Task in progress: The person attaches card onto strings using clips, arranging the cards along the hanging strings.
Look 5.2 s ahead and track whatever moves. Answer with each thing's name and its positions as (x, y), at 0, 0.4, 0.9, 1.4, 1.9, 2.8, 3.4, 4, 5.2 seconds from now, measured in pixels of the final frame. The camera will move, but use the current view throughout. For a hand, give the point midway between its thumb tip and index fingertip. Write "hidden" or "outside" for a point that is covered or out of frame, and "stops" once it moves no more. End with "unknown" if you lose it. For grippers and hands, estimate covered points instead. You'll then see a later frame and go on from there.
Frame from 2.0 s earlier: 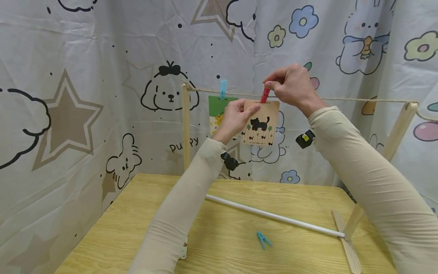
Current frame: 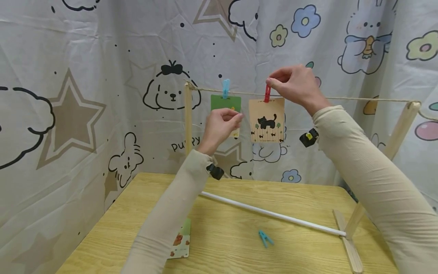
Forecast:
left hand: (241, 117) (234, 121) (228, 124) (227, 127) (223, 129) (220, 136) (217, 143) (215, 150) (203, 166)
right hand: (266, 82) (267, 82) (270, 82) (270, 86) (267, 91) (267, 109) (267, 129) (268, 150) (267, 188)

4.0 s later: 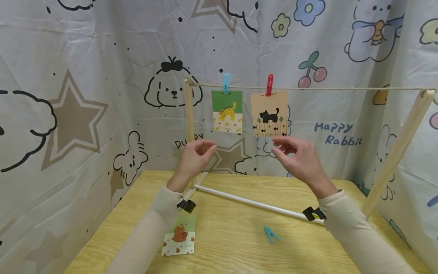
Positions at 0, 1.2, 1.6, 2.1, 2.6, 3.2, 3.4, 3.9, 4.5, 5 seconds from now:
left hand: (217, 147) (206, 164) (202, 174) (197, 187) (195, 198) (190, 204) (189, 205) (187, 208) (186, 216) (185, 219)
right hand: (271, 146) (271, 184) (269, 194) (270, 202) (269, 210) (270, 218) (270, 221) (271, 227) (269, 233) (269, 235)

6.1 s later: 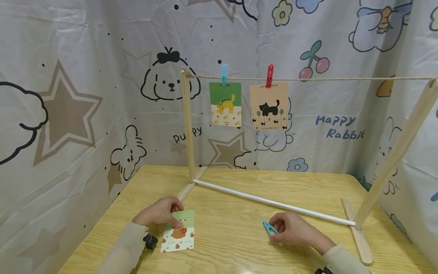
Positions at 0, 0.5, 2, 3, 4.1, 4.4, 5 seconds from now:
green and white card with brown bear: (179, 231) (179, 231) (180, 230) (180, 229) (181, 227) (182, 224) (183, 221)
left hand: (183, 216) (183, 216) (183, 216) (184, 215) (184, 209) (185, 206) (187, 203)

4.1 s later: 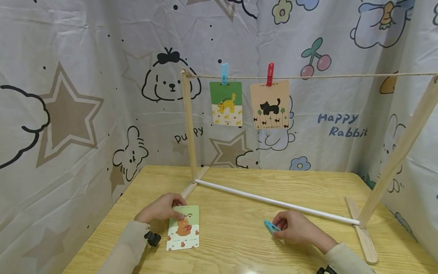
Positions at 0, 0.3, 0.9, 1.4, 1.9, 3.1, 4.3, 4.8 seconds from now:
green and white card with brown bear: (183, 228) (185, 224) (186, 221) (187, 219) (188, 218) (191, 213) (193, 208) (193, 207)
blue clothespin: (272, 227) (272, 227) (272, 227) (271, 227) (272, 227) (272, 226) (273, 220) (274, 217)
left hand: (187, 209) (187, 206) (189, 203) (190, 201) (190, 201) (192, 197) (195, 194) (195, 193)
right hand: (271, 229) (271, 230) (271, 230) (271, 229) (271, 229) (271, 229) (272, 222) (273, 219)

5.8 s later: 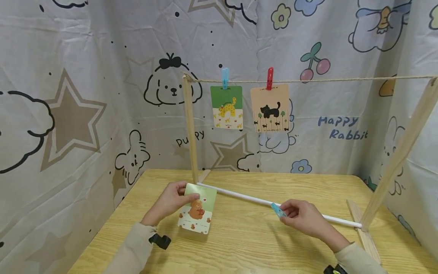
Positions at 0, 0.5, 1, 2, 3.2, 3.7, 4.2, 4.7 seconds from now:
green and white card with brown bear: (197, 209) (201, 208) (207, 203) (212, 198) (224, 194) (229, 191) (234, 188) (240, 184)
blue clothespin: (278, 210) (279, 209) (280, 209) (280, 206) (285, 198) (289, 195) (292, 188) (297, 177)
left hand: (199, 191) (204, 192) (207, 189) (212, 185) (224, 180) (230, 178) (233, 176) (238, 170)
right hand: (277, 212) (278, 213) (279, 211) (278, 208) (284, 200) (287, 197) (290, 191) (295, 181)

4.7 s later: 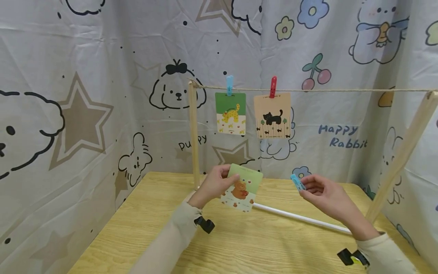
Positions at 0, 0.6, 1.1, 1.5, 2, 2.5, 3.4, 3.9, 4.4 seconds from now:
green and white card with brown bear: (242, 188) (258, 183) (269, 178) (275, 175) (281, 170) (291, 164) (302, 157) (305, 155) (308, 155)
blue clothespin: (298, 183) (310, 168) (318, 157) (320, 145) (323, 138) (326, 128) (329, 124) (331, 121) (332, 121)
left hand: (240, 174) (255, 169) (266, 164) (271, 162) (276, 157) (279, 154) (294, 145) (298, 142) (301, 141)
right hand: (296, 186) (309, 172) (317, 161) (320, 151) (322, 143) (326, 132) (329, 128) (332, 125) (334, 124)

